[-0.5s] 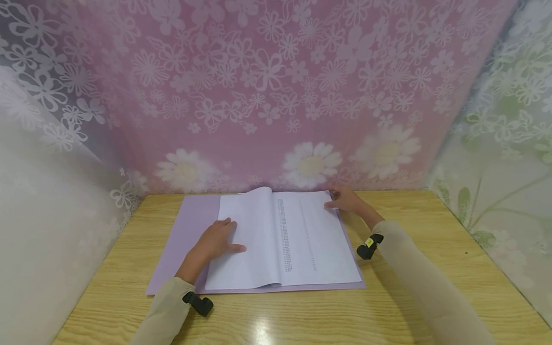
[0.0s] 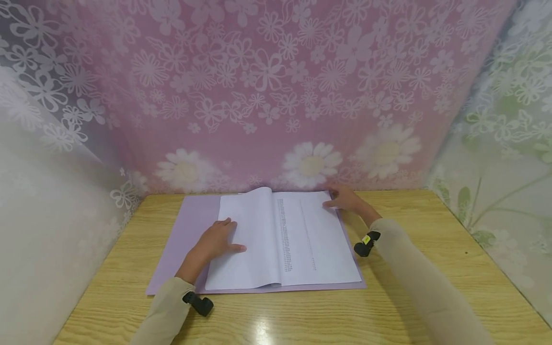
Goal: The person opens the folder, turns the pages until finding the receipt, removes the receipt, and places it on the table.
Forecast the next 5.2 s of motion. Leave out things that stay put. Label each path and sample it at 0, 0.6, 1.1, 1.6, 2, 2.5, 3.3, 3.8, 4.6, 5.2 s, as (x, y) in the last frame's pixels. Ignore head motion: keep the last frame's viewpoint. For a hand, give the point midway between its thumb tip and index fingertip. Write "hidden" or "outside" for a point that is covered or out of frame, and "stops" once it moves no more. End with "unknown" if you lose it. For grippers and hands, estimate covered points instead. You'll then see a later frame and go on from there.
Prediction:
white printed page: (312, 238) (311, 238) (311, 237) (312, 238) (312, 237) (311, 236) (310, 236) (303, 233) (279, 232) (252, 229)
right hand: (328, 195) (328, 195) (331, 187) (330, 187) (328, 192) (330, 187) (321, 207) (309, 218) (296, 228) (285, 238)

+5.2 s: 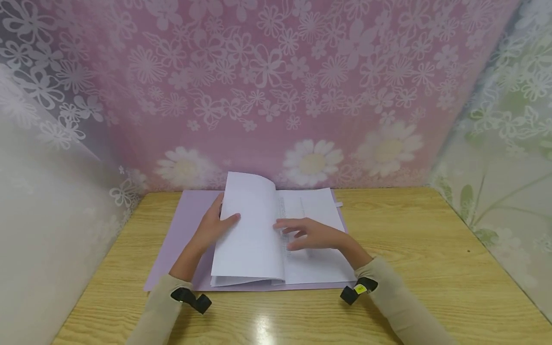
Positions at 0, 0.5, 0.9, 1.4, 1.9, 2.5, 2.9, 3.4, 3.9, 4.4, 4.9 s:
white printed page: (252, 228) (249, 231) (251, 234) (254, 238) (245, 241) stops
left hand: (238, 202) (233, 211) (242, 225) (249, 235) stops
right hand: (285, 237) (281, 245) (278, 247) (279, 249) (279, 246) (311, 203) (328, 192) (331, 192) (332, 192) (331, 190) (332, 195)

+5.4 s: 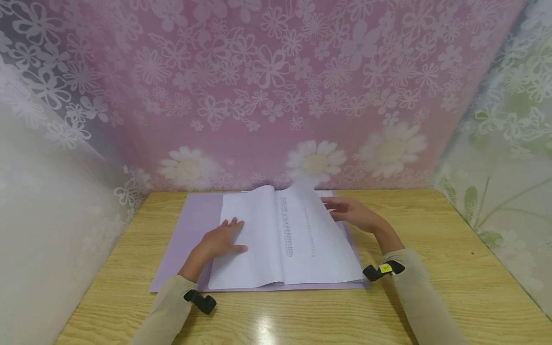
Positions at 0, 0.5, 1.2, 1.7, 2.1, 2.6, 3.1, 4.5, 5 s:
white printed page: (313, 235) (306, 232) (292, 232) (284, 233) (271, 231) (255, 228) (250, 234) (250, 239) (250, 239)
right hand: (327, 208) (317, 217) (309, 229) (303, 233) (299, 235) (289, 240) (283, 247) (280, 253) unknown

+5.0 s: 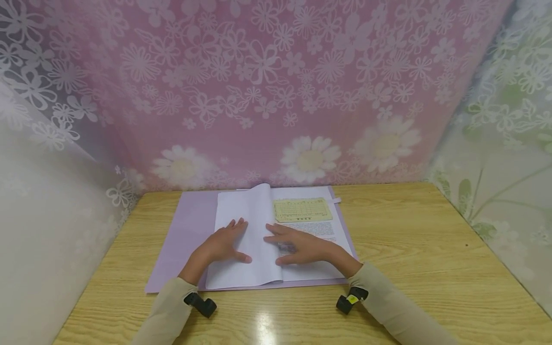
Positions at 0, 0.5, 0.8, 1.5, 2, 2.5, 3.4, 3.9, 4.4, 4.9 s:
yellow paper receipt: (303, 210) (303, 210) (303, 210) (303, 210) (298, 212) (298, 214) (297, 215) (297, 208) (318, 190) (346, 187)

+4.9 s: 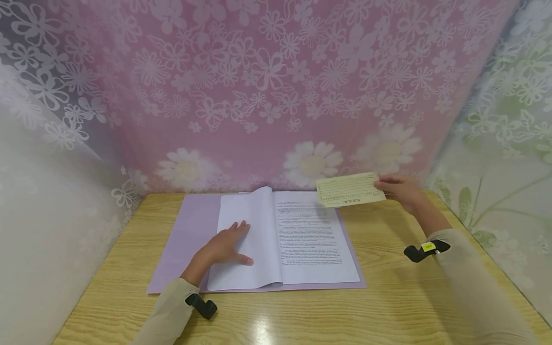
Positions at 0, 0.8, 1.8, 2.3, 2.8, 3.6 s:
yellow paper receipt: (350, 190) (377, 200) (373, 208) (373, 210) (373, 212) hidden
right hand: (381, 181) (403, 189) (396, 200) stops

